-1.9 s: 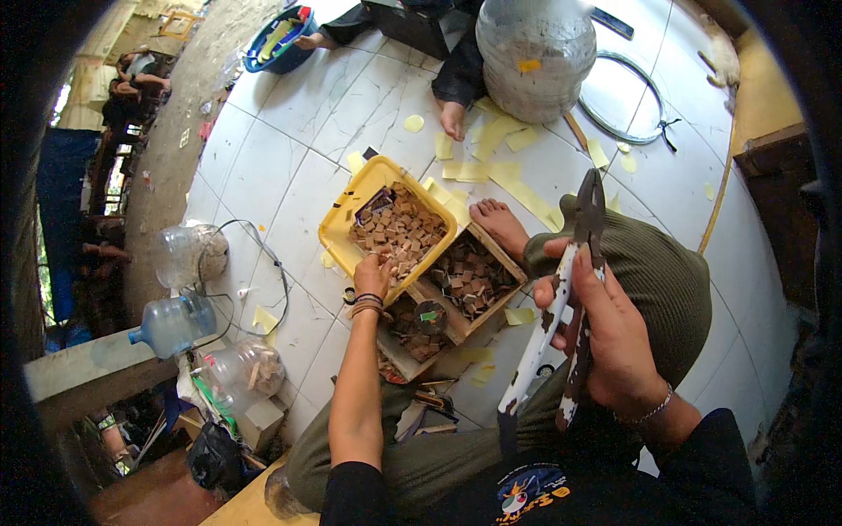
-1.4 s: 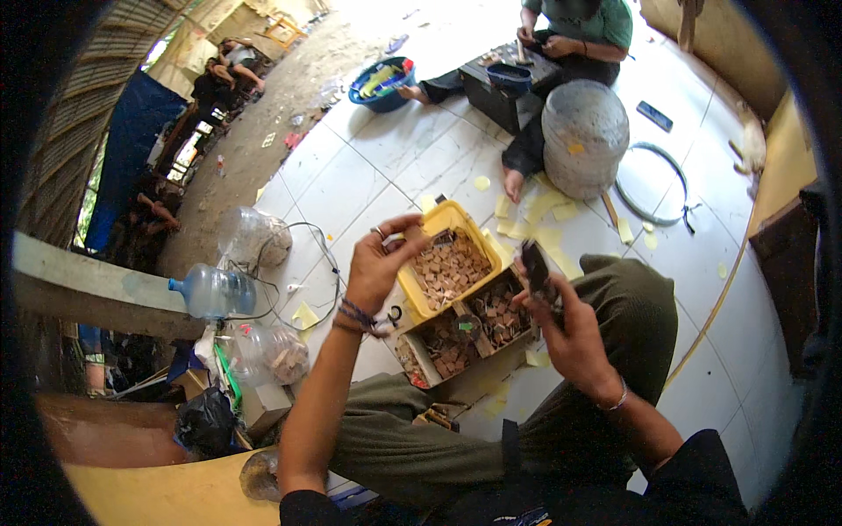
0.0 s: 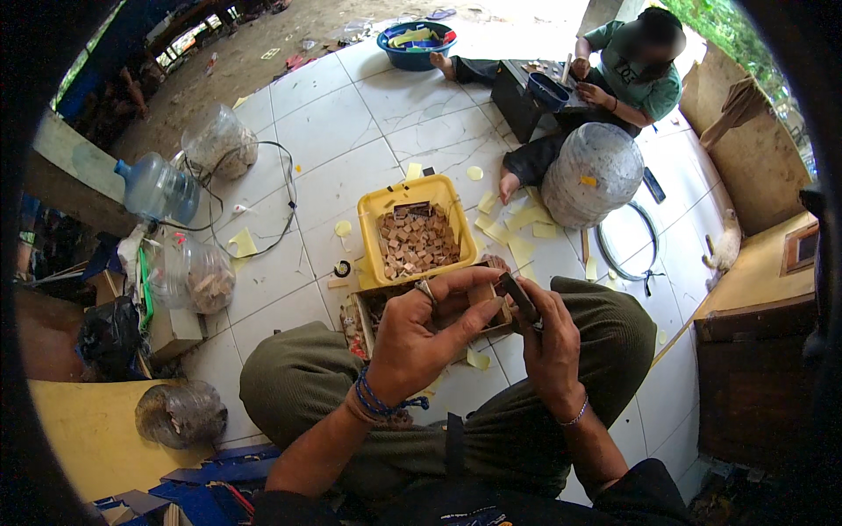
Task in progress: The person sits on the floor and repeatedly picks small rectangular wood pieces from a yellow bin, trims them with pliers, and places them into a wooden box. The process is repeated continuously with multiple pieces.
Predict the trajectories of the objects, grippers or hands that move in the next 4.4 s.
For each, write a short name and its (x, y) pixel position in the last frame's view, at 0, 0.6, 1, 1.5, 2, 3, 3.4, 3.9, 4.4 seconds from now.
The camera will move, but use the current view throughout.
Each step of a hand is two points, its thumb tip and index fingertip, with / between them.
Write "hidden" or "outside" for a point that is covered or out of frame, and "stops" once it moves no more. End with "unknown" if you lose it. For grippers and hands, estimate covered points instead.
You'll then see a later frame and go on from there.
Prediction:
pliers with chipped white handles: (522, 304) (524, 309) (517, 338) (511, 335) (509, 335) (507, 316) (503, 319) (497, 342) (579, 309)
small rectangular wood piece: (482, 296) (481, 298) (470, 318) (464, 315) (461, 317) (448, 310) (444, 312) hidden hidden
left hand: (490, 312)/(493, 273) (486, 317)/(484, 282) (472, 335)/(482, 302) (466, 337)/(478, 300) (464, 333)/(475, 300) (464, 320)/(465, 294) (467, 318)/(463, 304) (457, 322)/(455, 310) (469, 306)/(463, 288)
right hand: (521, 315)/(522, 278) (519, 329)/(520, 289) (504, 367)/(504, 338) (500, 355)/(499, 324) (504, 351)/(503, 317) (509, 337)/(506, 297) (510, 335)/(510, 304) (490, 353)/(488, 336) (595, 283)/(572, 275)

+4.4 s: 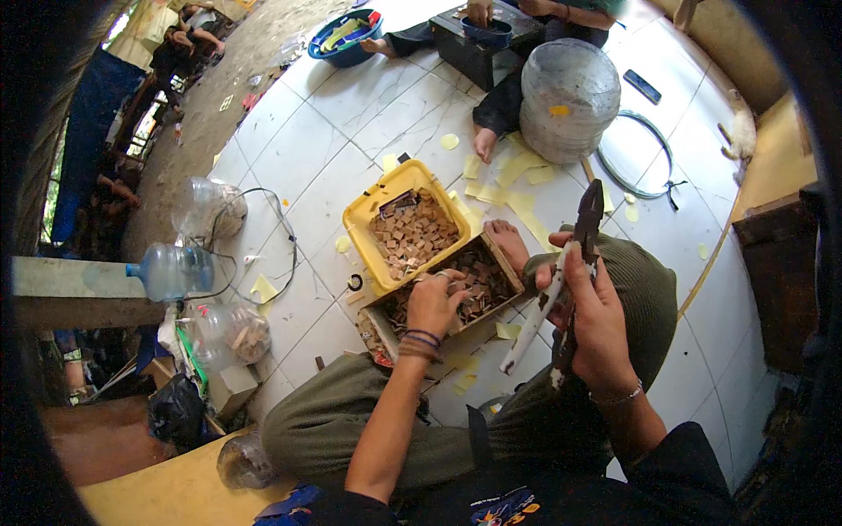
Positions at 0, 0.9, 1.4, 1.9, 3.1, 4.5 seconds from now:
pliers with chipped white handles: (568, 279) (580, 263) (547, 282) (546, 269) (500, 295) (508, 302)
small rectangular wood piece: hidden hidden hidden (363, 284) (432, 306) (429, 331)
left hand: (471, 290)/(461, 272) (416, 264)/(411, 254) (373, 203)/(369, 205) (351, 265)/(365, 258) (440, 328)/(424, 293) (435, 352)/(438, 308)
right hand: (578, 245)/(553, 239) (571, 258)/(551, 252) (534, 271)/(524, 247) (530, 264)/(525, 237) (503, 300)/(485, 264) (500, 325)/(492, 292)

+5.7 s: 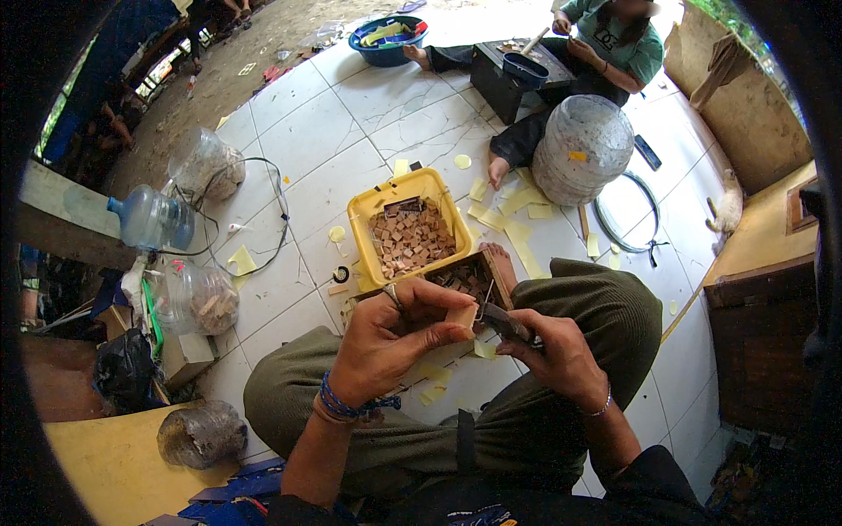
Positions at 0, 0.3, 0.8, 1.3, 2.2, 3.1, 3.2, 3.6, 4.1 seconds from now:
pliers with chipped white handles: (514, 330) (512, 341) (502, 316) (505, 311) (501, 305) (497, 347) (496, 341) (580, 287) (583, 285)
small rectangular wood piece: (462, 317) (458, 330) (442, 322) (440, 321) (437, 307) (420, 315) (419, 315) (439, 289) hidden
left hand: (461, 334)/(461, 301) (458, 346)/(461, 315) (441, 339)/(448, 310) (441, 341)/(444, 313) (446, 321)/(444, 277) (453, 327)/(447, 318) (449, 322)/(446, 307) (456, 300)/(450, 284) (394, 256)/(388, 247)
right hand: (498, 353)/(500, 320) (501, 368)/(503, 342) (498, 337)/(498, 307) (500, 332)/(504, 302) (496, 322)/(505, 293) (488, 363)/(488, 365) (487, 352)/(486, 349) (586, 267)/(559, 260) (577, 280)/(560, 266)

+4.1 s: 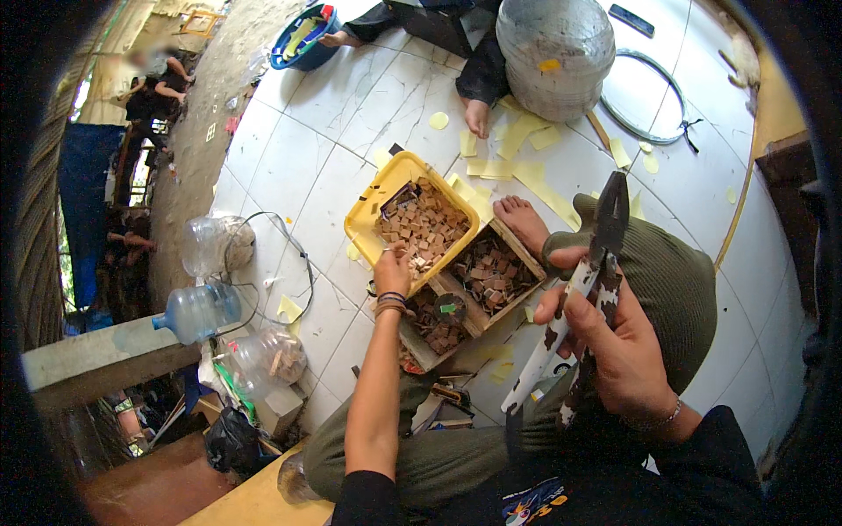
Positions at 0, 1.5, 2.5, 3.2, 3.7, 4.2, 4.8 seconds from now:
pliers with chipped white handles: (589, 283) (498, 307) (499, 312) (513, 302) (520, 342) (517, 319) (510, 319)
small rectangular wood piece: hidden (373, 326) (412, 356) (431, 336) (428, 369) (416, 373) (420, 371)
left hand: (411, 254)/(402, 247) (380, 325)/(386, 289) (435, 372)/(409, 322) (443, 366)/(423, 316) (427, 383)/(435, 350) (418, 389)/(418, 357) (422, 383)/(420, 350)
right hand: (575, 287)/(556, 257) (500, 337)/(490, 301) (513, 328)/(478, 293) (527, 325)/(495, 289) (514, 372)/(507, 350) (510, 342)/(503, 313) (508, 347)/(500, 312)

